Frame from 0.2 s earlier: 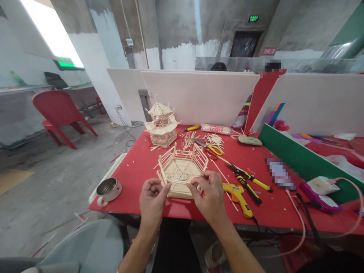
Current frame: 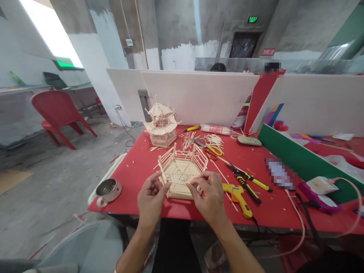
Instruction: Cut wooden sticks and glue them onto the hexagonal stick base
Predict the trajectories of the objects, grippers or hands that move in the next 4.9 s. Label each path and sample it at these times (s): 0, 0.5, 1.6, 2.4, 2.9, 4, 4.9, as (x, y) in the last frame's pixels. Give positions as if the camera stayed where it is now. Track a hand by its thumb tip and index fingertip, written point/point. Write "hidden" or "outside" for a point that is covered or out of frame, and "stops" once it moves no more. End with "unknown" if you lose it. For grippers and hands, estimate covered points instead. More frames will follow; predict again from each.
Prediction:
thin wooden stick: (180, 183) (180, 181) (180, 181) (181, 180) (172, 174) (174, 206) (171, 217)
yellow hot glue gun: (238, 195) (238, 195) (238, 195) (238, 195) (236, 191) (230, 207) (193, 170)
left hand: (169, 182)/(161, 173) (170, 179)/(171, 173) (171, 178)/(171, 174) (170, 179)/(173, 178) (161, 179)/(163, 180) (166, 202)/(162, 192) (170, 201)/(168, 194)
right hand: (190, 184)/(192, 184) (191, 183)/(192, 180) (191, 182)/(191, 182) (192, 181)/(193, 182) (237, 198)/(236, 191) (222, 222)/(227, 217) (198, 179)/(202, 174)

